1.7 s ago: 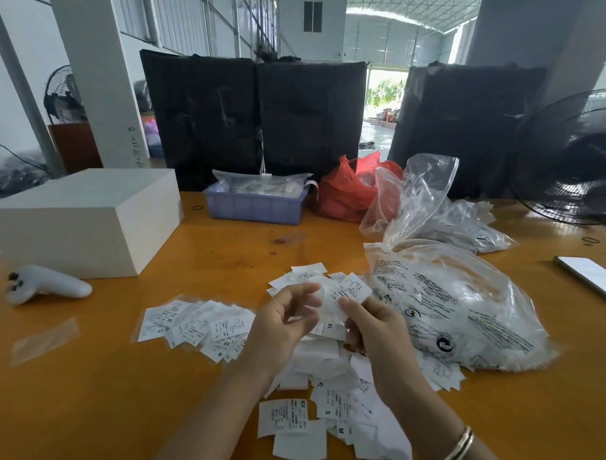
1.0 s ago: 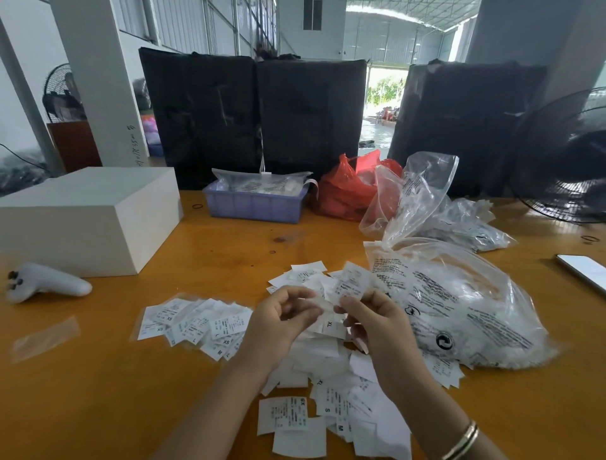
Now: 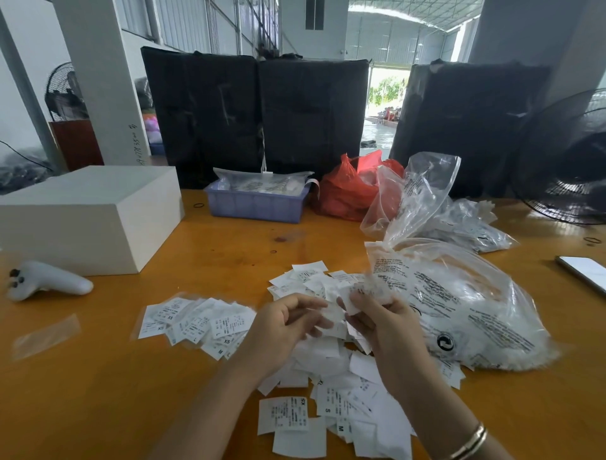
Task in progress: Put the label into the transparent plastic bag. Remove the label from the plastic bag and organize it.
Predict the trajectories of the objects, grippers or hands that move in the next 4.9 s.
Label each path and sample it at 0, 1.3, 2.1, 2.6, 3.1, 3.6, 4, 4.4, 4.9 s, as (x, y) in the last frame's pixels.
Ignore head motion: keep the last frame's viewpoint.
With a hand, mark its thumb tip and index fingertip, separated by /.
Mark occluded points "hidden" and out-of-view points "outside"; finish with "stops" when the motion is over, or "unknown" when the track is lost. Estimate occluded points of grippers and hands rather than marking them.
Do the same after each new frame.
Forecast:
white printed label: (360, 295) (345, 302) (340, 304) (319, 310) (287, 304) hidden hidden hidden (233, 329)
small clear plastic sleeve: (320, 327) (314, 329) (314, 328) (316, 315) (287, 308) hidden hidden hidden (231, 331)
left hand: (318, 311)/(327, 306) (319, 309)/(317, 308) (319, 310)/(314, 307) (318, 306)/(315, 299) (292, 290)/(291, 293) (252, 304)/(241, 289) (265, 300)/(258, 289) (269, 296)/(265, 291) (328, 307)/(343, 327)
right hand: (348, 295)/(352, 298) (335, 299)/(331, 311) (326, 306)/(324, 321) (337, 302)/(340, 309) (342, 303)/(334, 296) (432, 298)/(421, 276) (428, 295)/(419, 271) (437, 285)/(424, 264) (338, 303)/(343, 282)

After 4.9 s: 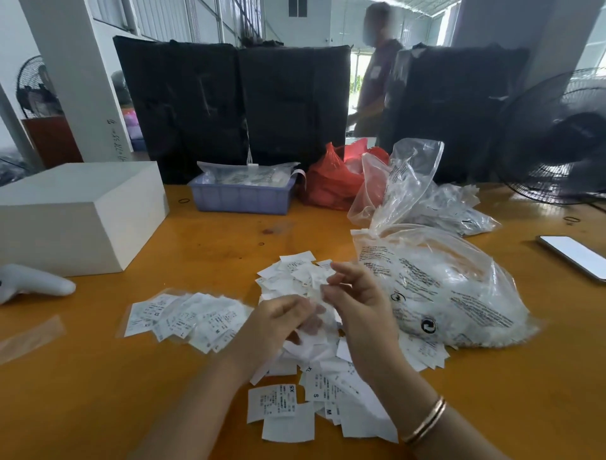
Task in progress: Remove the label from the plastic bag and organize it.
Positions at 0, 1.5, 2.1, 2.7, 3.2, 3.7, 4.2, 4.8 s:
white XL size label: hidden hidden (317, 299) (336, 274) (343, 274) (327, 292) (302, 313) (224, 298)
small clear plastic sleeve: (317, 321) (261, 280) (282, 288) (309, 320) (307, 316) (305, 318) (302, 317) (223, 301)
left hand: (311, 295)/(327, 313) (266, 273)/(265, 273) (276, 278)/(280, 276) (317, 307)/(316, 301) (308, 299)/(307, 295) (304, 298)/(307, 296) (302, 293)/(307, 296) (218, 276)/(219, 274)
right hand: (323, 290)/(326, 269) (309, 317)/(296, 313) (329, 291)/(322, 288) (333, 281)/(345, 248) (337, 283)/(347, 259) (318, 306)/(320, 267) (314, 298)/(311, 298) (412, 274)/(398, 251)

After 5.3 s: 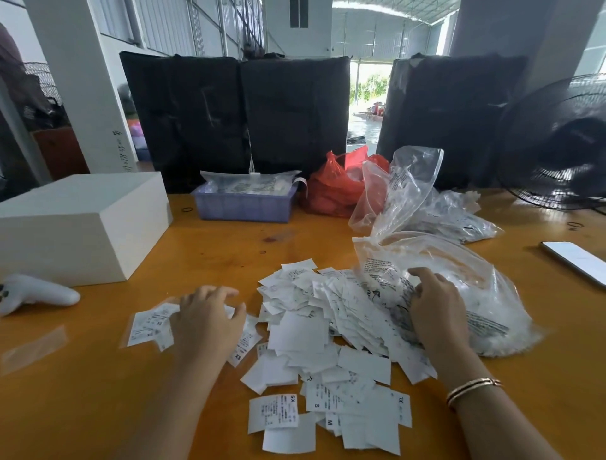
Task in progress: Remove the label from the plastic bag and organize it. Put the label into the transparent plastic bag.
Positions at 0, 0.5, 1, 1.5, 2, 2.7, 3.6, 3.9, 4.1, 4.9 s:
white XL size label: (222, 315) (218, 323) (213, 334) stops
small clear plastic sleeve: (221, 317) (216, 326) (211, 336) stops
white printed label: hidden hidden hidden hidden hidden (306, 301) (334, 282) (350, 274) (347, 279) (329, 291)
small clear plastic sleeve: hidden hidden (314, 330) (308, 324) (292, 293) (271, 285) (287, 302) (305, 309) (308, 312) (299, 314)
left hand: (242, 298)/(233, 286) (266, 293)/(261, 287) (312, 317)/(312, 320) (305, 304)/(311, 302) (280, 290)/(282, 290) (263, 286)/(266, 280) (284, 297)/(284, 283) (306, 307)/(307, 290) (310, 309)/(310, 294) (296, 297)/(300, 291)
right hand: (425, 297)/(414, 268) (399, 276)/(394, 260) (315, 304)/(313, 284) (311, 299)/(312, 313) (317, 299)/(312, 306) (318, 307)/(316, 310) (339, 288)/(333, 298) (341, 283)/(344, 290) (334, 289)/(336, 292) (317, 301)/(319, 308)

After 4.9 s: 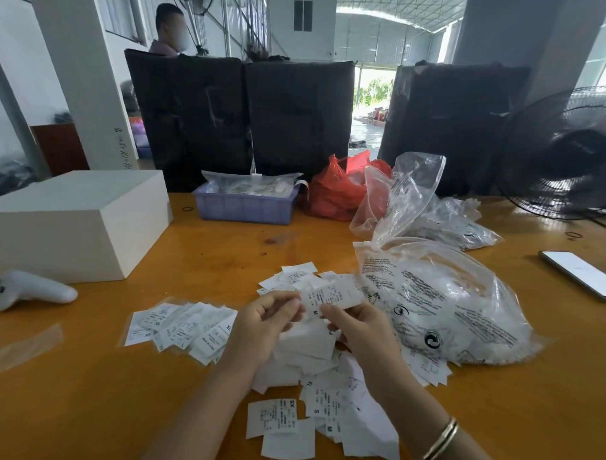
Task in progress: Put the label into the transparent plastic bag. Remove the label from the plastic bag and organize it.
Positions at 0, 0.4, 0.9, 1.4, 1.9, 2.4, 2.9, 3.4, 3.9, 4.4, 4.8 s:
white printed label: (332, 296) (350, 287) (333, 295) (325, 303) (307, 313) (245, 301) (236, 310) (224, 321) (209, 334) stops
small clear plastic sleeve: (301, 318) (310, 318) (302, 321) (300, 323) (302, 320) (244, 305) (234, 313) (222, 323) (207, 336) stops
left hand: (297, 301)/(302, 294) (309, 313)/(307, 297) (307, 310)/(301, 289) (302, 303)/(306, 296) (303, 306)/(302, 297) (245, 284)/(245, 279) (251, 299)/(251, 285) (269, 306)/(274, 303) (282, 287)/(325, 314) (298, 300)/(313, 304) (293, 298)/(303, 305)
right hand: (319, 305)/(321, 313) (337, 292)/(333, 302) (320, 303)/(318, 308) (313, 314)/(314, 318) (317, 311)/(320, 300) (343, 296)/(332, 286) (435, 281)/(425, 260) (423, 286)/(416, 275) (327, 307)/(322, 297) (330, 304)/(326, 292) (316, 315)/(313, 312)

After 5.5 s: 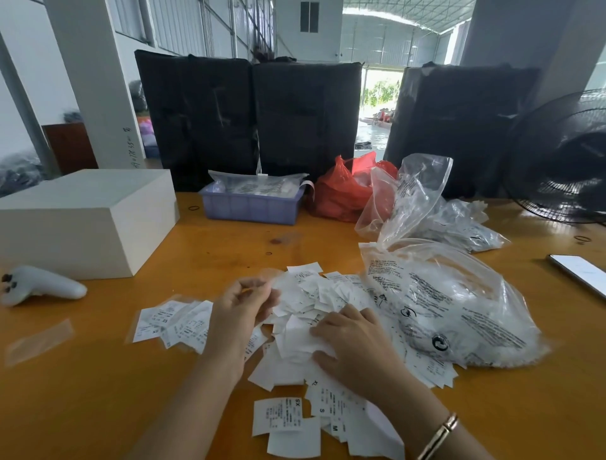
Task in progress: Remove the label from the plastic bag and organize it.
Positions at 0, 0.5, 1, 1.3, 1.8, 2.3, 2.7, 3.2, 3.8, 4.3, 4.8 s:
white M size label: hidden hidden hidden hidden (354, 286) (349, 284) (358, 288) (354, 292) (348, 298) (337, 308) (344, 297)
small clear plastic sleeve: (270, 286) (276, 291) (262, 281) (269, 283) (305, 310) (310, 312) (314, 329) stops
left hand: (267, 287)/(268, 284) (271, 290)/(271, 285) (263, 282)/(261, 280) (268, 281)/(270, 279) (300, 295)/(307, 293) (303, 297)/(313, 294) (313, 308)/(320, 302) (318, 312)/(318, 304) (320, 314)/(317, 309) (310, 308)/(309, 304) (312, 304)/(314, 308)
right hand: (307, 343)/(303, 322) (319, 327)/(321, 333) (306, 341)/(284, 328) (299, 349)/(284, 347) (347, 295)/(350, 273) (347, 294)/(350, 272) (339, 301)/(349, 282) (347, 286)/(348, 283) (344, 292)/(345, 291) (325, 305)/(327, 298) (333, 299)/(329, 293)

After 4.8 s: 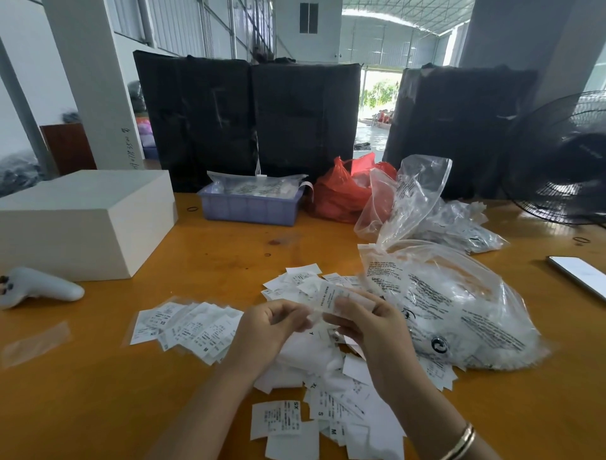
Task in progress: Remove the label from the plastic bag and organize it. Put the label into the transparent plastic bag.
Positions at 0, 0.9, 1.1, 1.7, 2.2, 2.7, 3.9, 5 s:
white M size label: (343, 300) (336, 309) (334, 315) (330, 319) (319, 317) (308, 331) hidden (224, 339)
small clear plastic sleeve: (311, 330) (306, 328) (305, 328) (299, 327) (304, 325) (305, 335) hidden (222, 340)
left hand: (310, 306)/(313, 311) (305, 303)/(310, 309) (306, 304)/(309, 308) (299, 298)/(309, 308) (308, 309)/(312, 308) (311, 308)/(314, 309) (255, 296)/(250, 286) (314, 318)/(317, 317)
right hand: (332, 301)/(328, 295) (325, 306)/(323, 307) (326, 312)/(323, 314) (323, 321)/(320, 319) (328, 311)/(328, 304) (318, 320)/(314, 317) (433, 298)/(423, 280) (330, 308)/(336, 280)

